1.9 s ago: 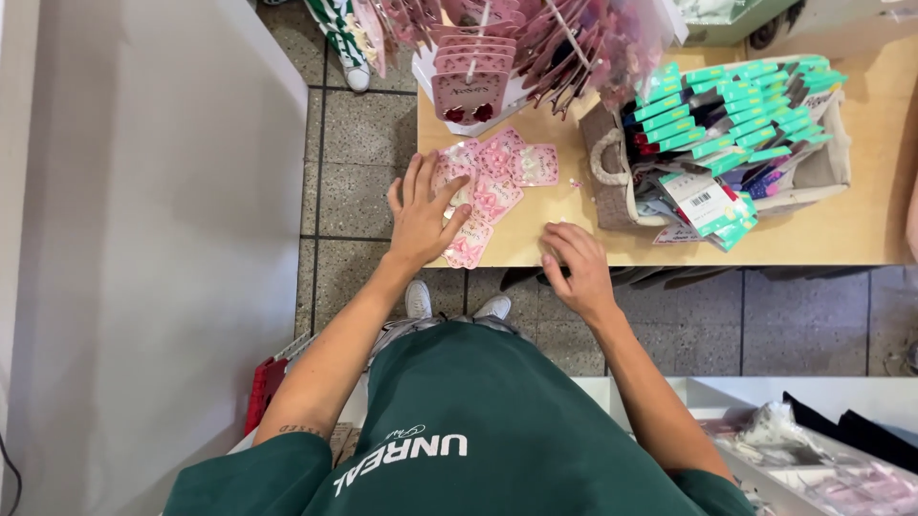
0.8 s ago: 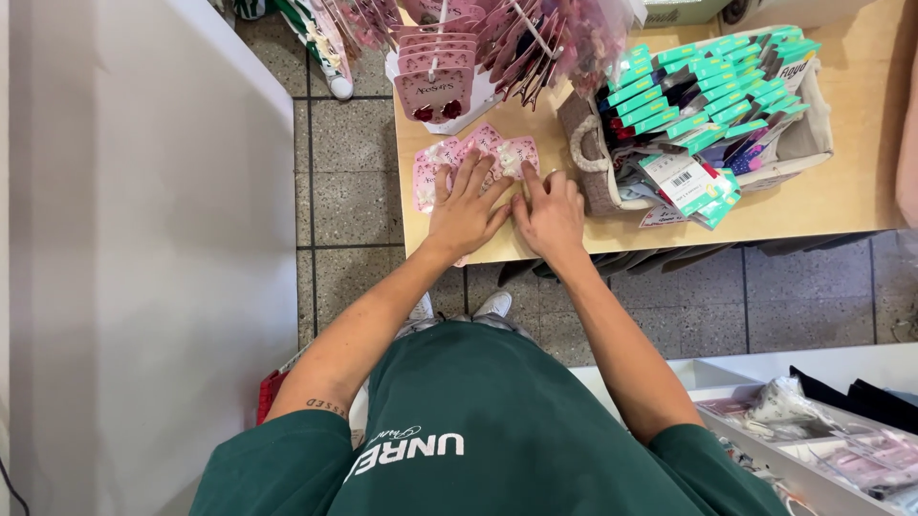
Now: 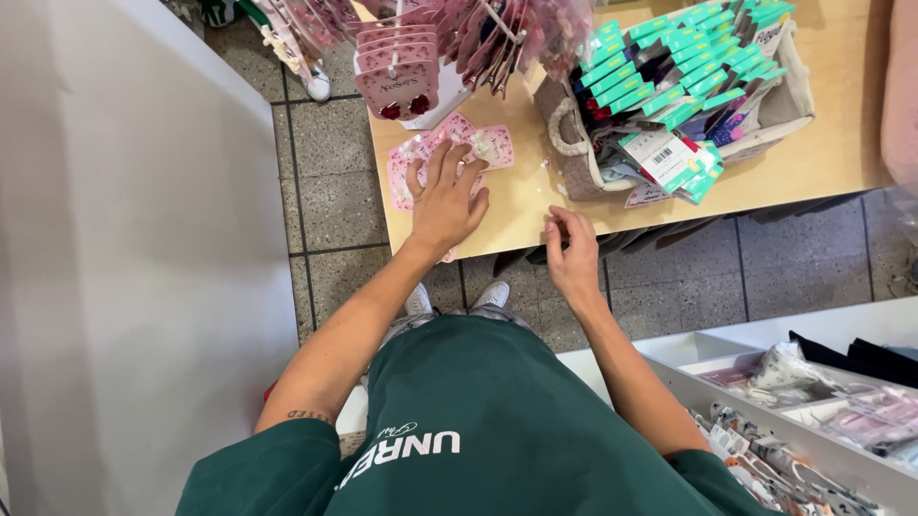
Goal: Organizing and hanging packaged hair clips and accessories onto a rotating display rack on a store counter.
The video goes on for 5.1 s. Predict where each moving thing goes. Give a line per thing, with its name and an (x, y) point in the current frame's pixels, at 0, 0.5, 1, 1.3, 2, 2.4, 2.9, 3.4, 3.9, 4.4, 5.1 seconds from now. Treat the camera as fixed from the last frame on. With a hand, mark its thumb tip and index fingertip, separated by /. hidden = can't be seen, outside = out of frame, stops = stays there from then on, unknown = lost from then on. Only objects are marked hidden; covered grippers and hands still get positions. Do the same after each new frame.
small whitish plastic scrap: (545, 165) (545, 165) (550, 176) (553, 184) (560, 203) (563, 203) (564, 211) (565, 219) (562, 216) (565, 219) (568, 224)
left hand: (486, 190)/(483, 166) (542, 223)/(549, 185) (560, 222)/(566, 168) (562, 221)/(565, 165) (570, 223)/(569, 180) (566, 226)/(562, 183) (562, 243)/(571, 204) (563, 237)/(571, 204) (560, 232)/(558, 209) (566, 240)/(569, 208) (564, 244)/(566, 206)
right hand: (551, 223)/(551, 206) (559, 235)/(564, 223) (552, 240)/(563, 218) (556, 240)/(564, 217) (563, 236)/(565, 220) (565, 238)/(567, 221) (566, 236)/(567, 218) (577, 232)/(580, 215) (577, 230)/(581, 213) (576, 232)/(582, 215) (577, 235)/(580, 220)

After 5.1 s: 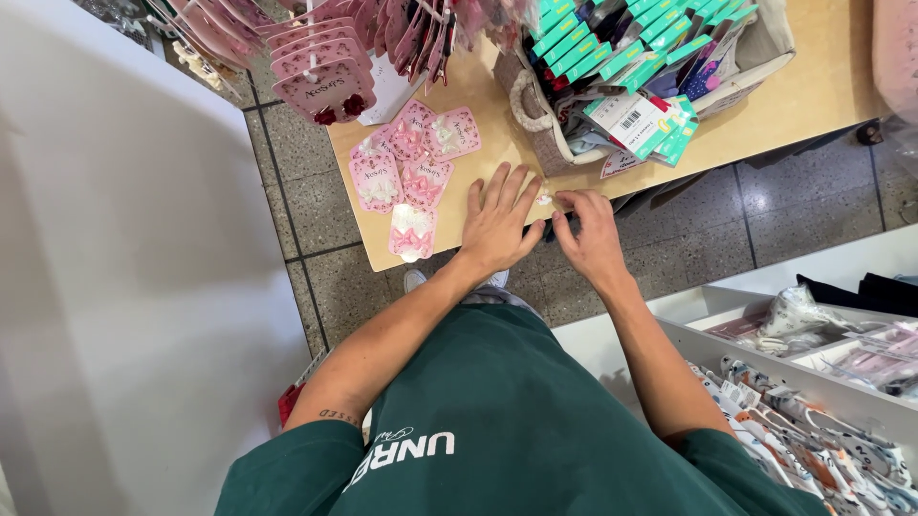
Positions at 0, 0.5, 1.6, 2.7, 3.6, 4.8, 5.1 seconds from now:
pink card with cream bow clips: (455, 132) (455, 132) (455, 132) outside outside outside outside
left hand: (542, 221)/(540, 181) (536, 215)/(549, 181) (504, 177)/(505, 147) (211, 2)/outside outside outside outside
right hand: (553, 211)/(555, 195) (538, 232)/(538, 206) (540, 220)/(550, 191) (468, 195)/(469, 184) (465, 191)/(467, 186) stops

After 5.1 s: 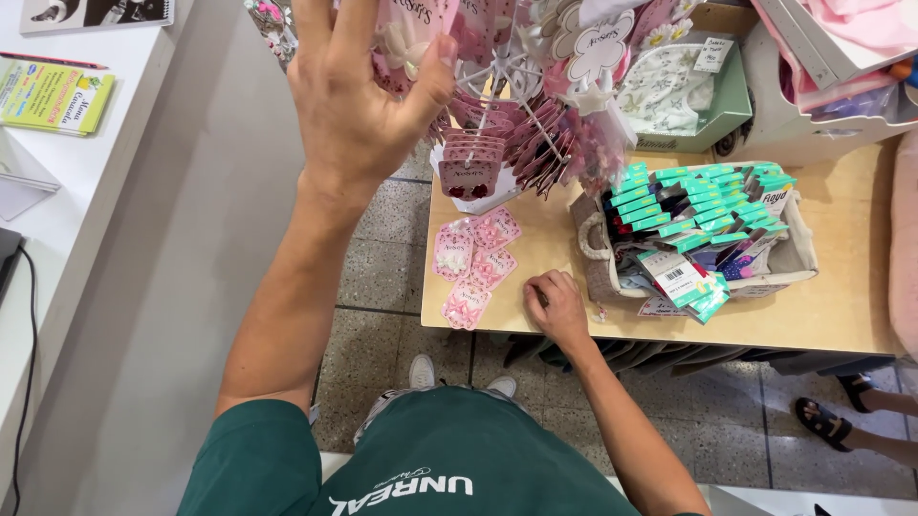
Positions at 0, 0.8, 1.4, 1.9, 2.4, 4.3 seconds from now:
pink card with cream bow clips: (413, 32) (434, 49) hidden hidden hidden hidden
pink card with white flower clips: (453, 254) (453, 254) (453, 254) (453, 254) (456, 250) (453, 54)
left hand: (447, 42)/outside (479, 76)/outside (494, 90)/(483, 31) (544, 126)/(547, 92) (479, 249)/(473, 233) (423, 22)/(417, 58)

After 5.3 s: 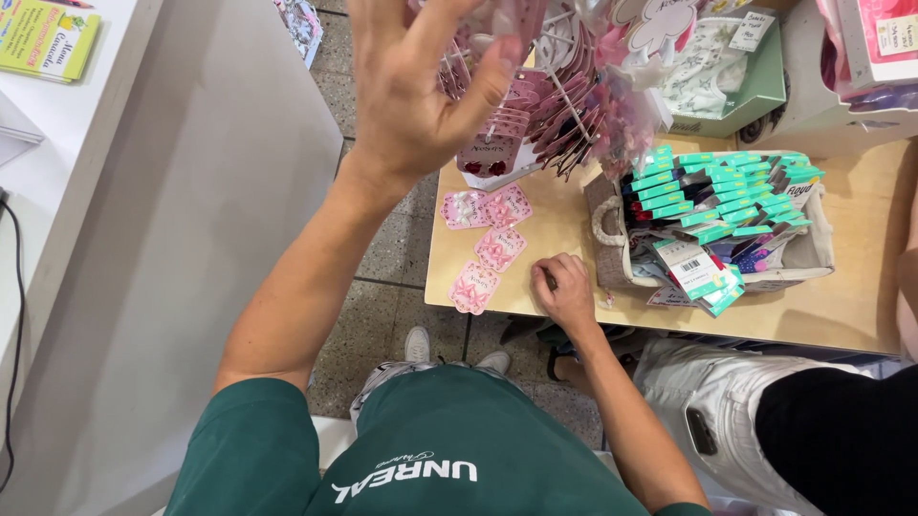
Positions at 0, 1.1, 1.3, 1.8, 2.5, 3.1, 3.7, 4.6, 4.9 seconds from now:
pink card with white flower clips: (499, 22) hidden hidden (520, 35) (520, 35) (520, 35) hidden hidden hidden
pink card with white butterfly clips: (465, 209) (465, 209) (465, 209) (465, 209) (452, 209) (462, 194) (484, 7) (466, 28) hidden
left hand: (511, 42)/(496, 8) (636, 145)/(650, 110) (619, 151)/(635, 111) (494, 195)/(499, 183) (457, 225)/(435, 199) (459, 221)/(417, 181) (487, 42)/outside (437, 45)/outside (434, 166)/(431, 153)

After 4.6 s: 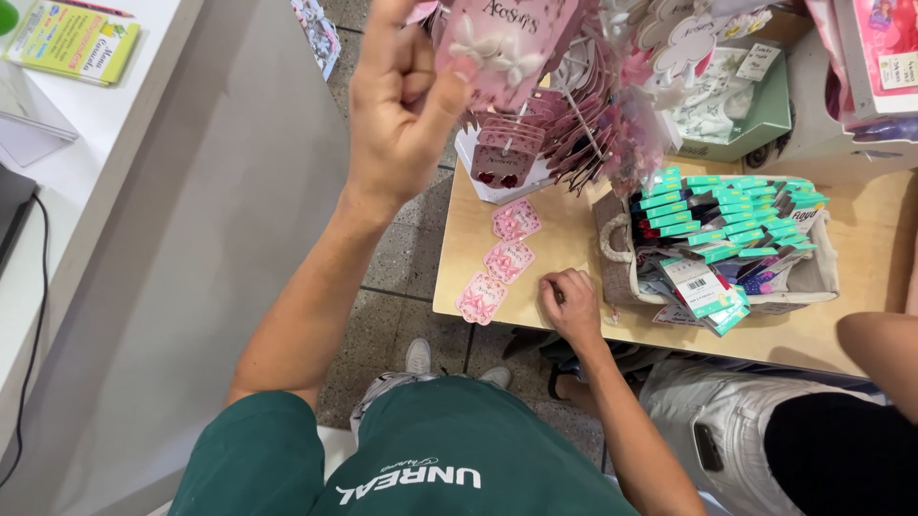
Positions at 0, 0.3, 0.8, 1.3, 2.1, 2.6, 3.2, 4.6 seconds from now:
pink card with pink bow clips: (482, 297) (482, 297) (480, 283) (462, 279) (488, 85) (500, 65) (512, 46) hidden
left hand: (462, 63)/outside (451, 176)/(449, 164) (485, 309)/(473, 256) (470, 302)/(468, 258) (526, 103)/(438, 108) unknown

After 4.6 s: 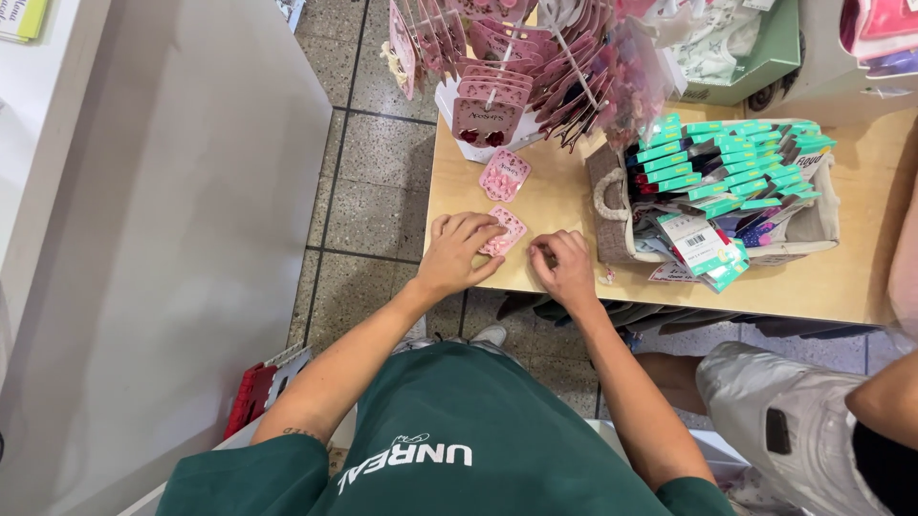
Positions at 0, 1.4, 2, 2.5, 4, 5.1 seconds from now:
pink card with pink butterfly clips: (503, 175) (534, 211) outside outside outside outside
pink card with pink butterfly clips: (501, 231) (508, 253) (509, 252) (509, 252) (502, 253) (535, 234)
left hand: (504, 259)/(505, 231) (505, 219)/(514, 189) outside outside (537, 61)/outside (540, 233)/(550, 163)
right hand: (529, 246)/(531, 245) (523, 248)/(533, 247) (525, 249)/(533, 246) (526, 249)/(534, 246) (538, 241)/(543, 240) (584, 241)/(581, 217)

